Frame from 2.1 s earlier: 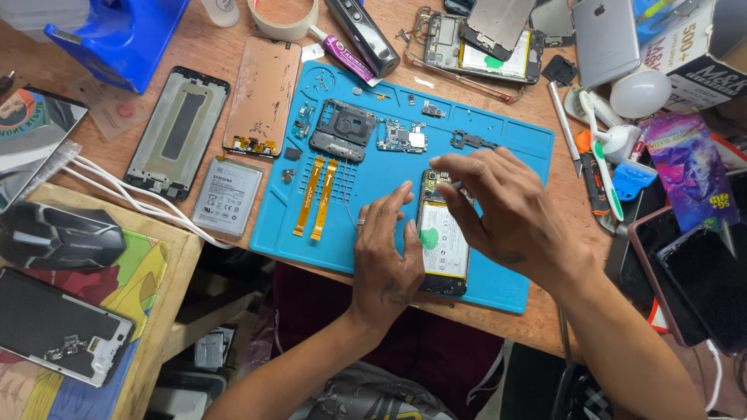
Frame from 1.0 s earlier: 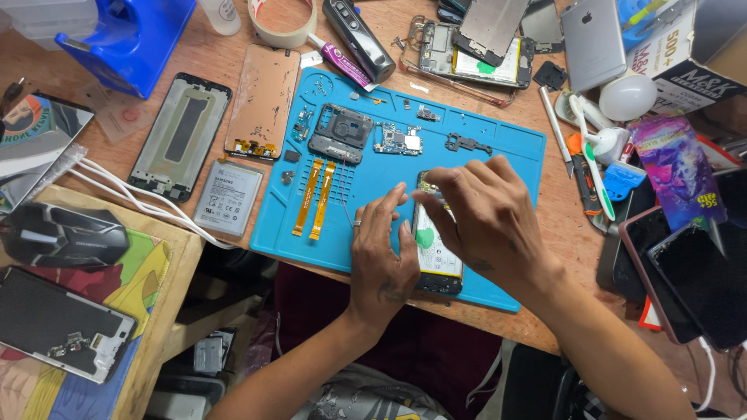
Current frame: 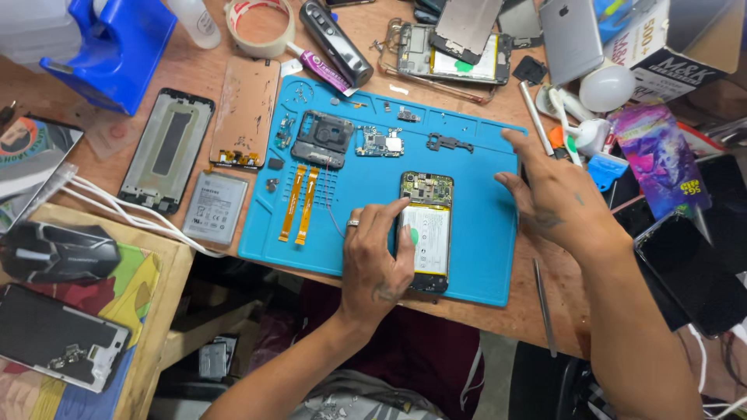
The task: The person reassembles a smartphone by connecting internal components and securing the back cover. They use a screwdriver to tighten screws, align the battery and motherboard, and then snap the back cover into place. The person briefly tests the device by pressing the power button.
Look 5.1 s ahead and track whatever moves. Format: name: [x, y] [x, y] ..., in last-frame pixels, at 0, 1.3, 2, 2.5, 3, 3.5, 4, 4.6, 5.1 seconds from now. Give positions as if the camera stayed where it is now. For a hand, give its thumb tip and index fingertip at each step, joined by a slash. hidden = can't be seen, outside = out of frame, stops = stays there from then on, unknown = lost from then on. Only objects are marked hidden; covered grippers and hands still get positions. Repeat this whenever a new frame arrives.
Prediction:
black plastic motherboard bracket: [449, 144] [433, 175] [430, 176] [433, 176] [433, 176] [435, 175] [433, 174] [439, 173] [443, 174]
left hand: [406, 231]/[405, 199] [419, 129]/[425, 118] [420, 168]/[414, 167] [413, 173]/[418, 170] [415, 172]/[424, 172] [420, 178]/[423, 172] [424, 182]/[422, 171] [415, 192]/[435, 173] [429, 179]/[434, 178]
right hand: [503, 180]/[512, 134] [453, 175]/[456, 167] [447, 180]/[451, 173] [459, 178]/[454, 172] [452, 181]/[450, 171] [450, 179]/[449, 167] [450, 178]/[452, 171] [457, 171]/[452, 165] [524, 186]/[534, 171]

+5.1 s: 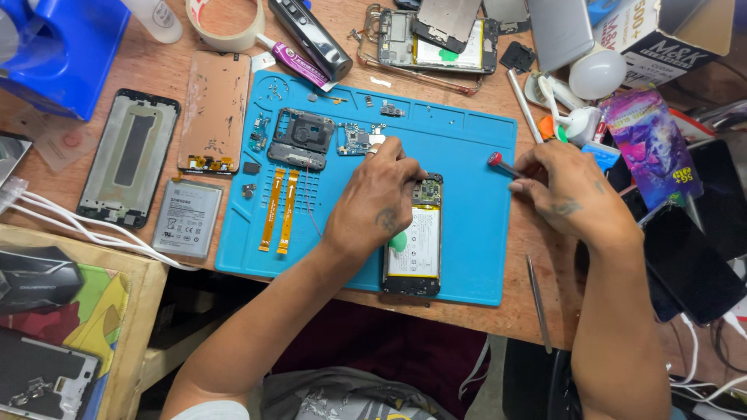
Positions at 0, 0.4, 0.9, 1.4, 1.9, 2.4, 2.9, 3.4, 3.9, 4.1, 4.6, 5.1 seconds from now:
red-capped precision screwdriver: [518, 175] [550, 120] [508, 119] [515, 119] [498, 155] [498, 155] [467, 180] [469, 169] [467, 178] [473, 172] [466, 180] [503, 125]
left hand: [414, 181]/[420, 179] [403, 177]/[419, 164] [408, 175]/[414, 174] [413, 180]/[422, 178] stops
right hand: [514, 185]/[524, 168] [533, 127]/[590, 91] [497, 118]/[524, 101] [505, 119]/[533, 106] [496, 150]/[522, 127] [492, 154]/[515, 129] [457, 178]/[471, 155] [445, 173]/[474, 144] [443, 178]/[466, 156] [454, 177]/[481, 150] [446, 184]/[468, 162] [491, 122]/[518, 113]

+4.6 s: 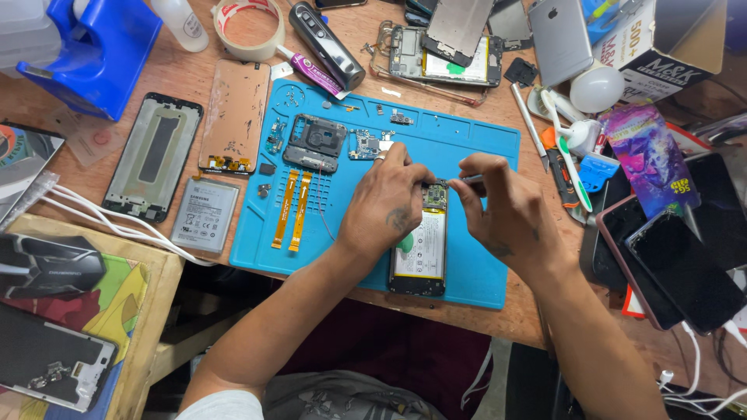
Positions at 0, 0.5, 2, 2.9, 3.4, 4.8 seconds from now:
red-capped precision screwdriver: [473, 180] [507, 131] [480, 173] [449, 158] [455, 157] [457, 166]
left hand: [420, 182]/[430, 181] [418, 182]/[431, 180] [415, 179]/[420, 172] stops
right hand: [452, 187]/[474, 166] [496, 130]/[521, 122] [466, 175]/[496, 157] [431, 164]/[441, 131] [434, 166]/[449, 138] [436, 173]/[455, 148]

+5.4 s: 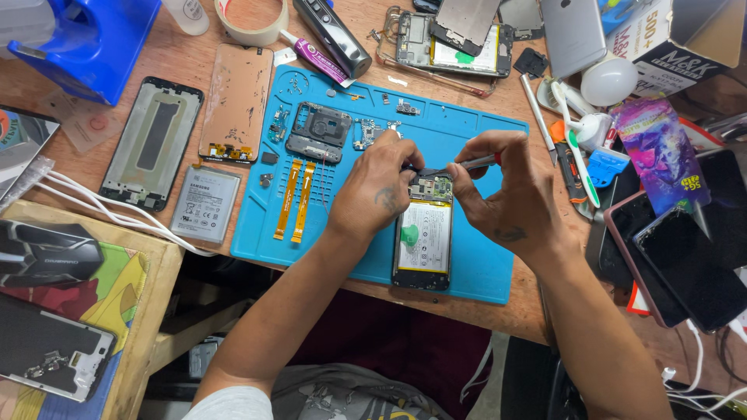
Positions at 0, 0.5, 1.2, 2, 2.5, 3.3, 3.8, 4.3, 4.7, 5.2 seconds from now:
red-capped precision screwdriver: [469, 165] [490, 162] [461, 167] [490, 143] [493, 140] [501, 139] [474, 159] [454, 169] [440, 162] [447, 161]
left hand: [412, 175]/[417, 168] [412, 175]/[414, 169] [411, 171]/[415, 170] [415, 174]/[419, 160] [437, 172]/[435, 166] [426, 171]/[426, 152] [409, 173]/[415, 170] stops
right hand: [448, 171]/[479, 146] [467, 166]/[500, 140] [445, 171]/[473, 147] [475, 141]/[504, 119] [486, 134]/[510, 114] [483, 136]/[520, 117] [456, 159]/[489, 134] [434, 177]/[454, 145] [423, 171]/[436, 142] [424, 167]/[443, 147]

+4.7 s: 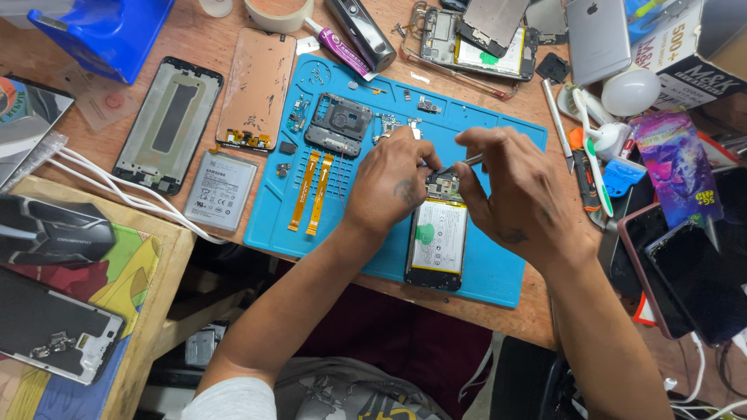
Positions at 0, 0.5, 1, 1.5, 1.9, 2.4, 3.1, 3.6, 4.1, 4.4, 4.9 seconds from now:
red-capped precision screwdriver: [469, 161] [475, 160] [554, 129] [539, 120] [543, 128] [486, 167] [479, 166] [454, 150] [452, 156] [517, 121] [523, 113]
left hand: [429, 170]/[433, 170] [428, 168]/[432, 167] [427, 170]/[433, 168] [431, 171]/[434, 166] [423, 154]/[432, 153] stops
right hand: [450, 169]/[468, 140] [450, 165]/[472, 146] [527, 130]/[567, 114] [527, 117]/[556, 109] [526, 126]/[564, 114] [465, 172]/[497, 151] [457, 173]/[484, 150] [435, 164]/[451, 132] [426, 163]/[447, 148] [489, 125]/[519, 106] [506, 114]/[529, 102]

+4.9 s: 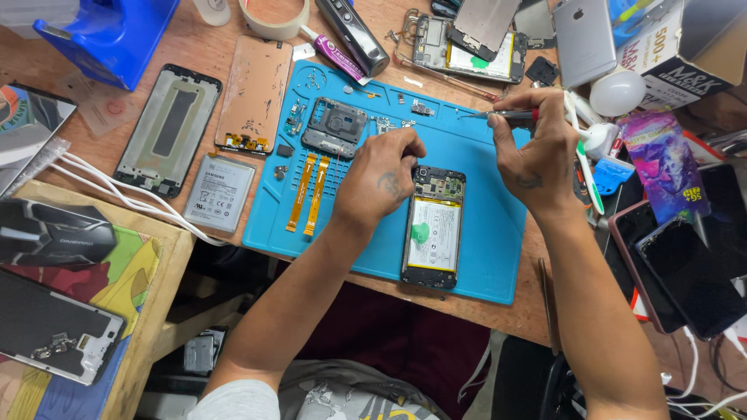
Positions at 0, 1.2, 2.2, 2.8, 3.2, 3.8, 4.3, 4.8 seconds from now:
red-capped precision screwdriver: [511, 114] [472, 167] [451, 168] [449, 142] [454, 146] [465, 136] [496, 99] [512, 117]
right hand: [495, 115]/[516, 104] [466, 173]/[488, 164] [455, 173]/[470, 162] [428, 141]/[444, 115] [438, 153]/[446, 131] [452, 135]/[471, 117] [482, 101]/[503, 95] [497, 120]/[526, 112]

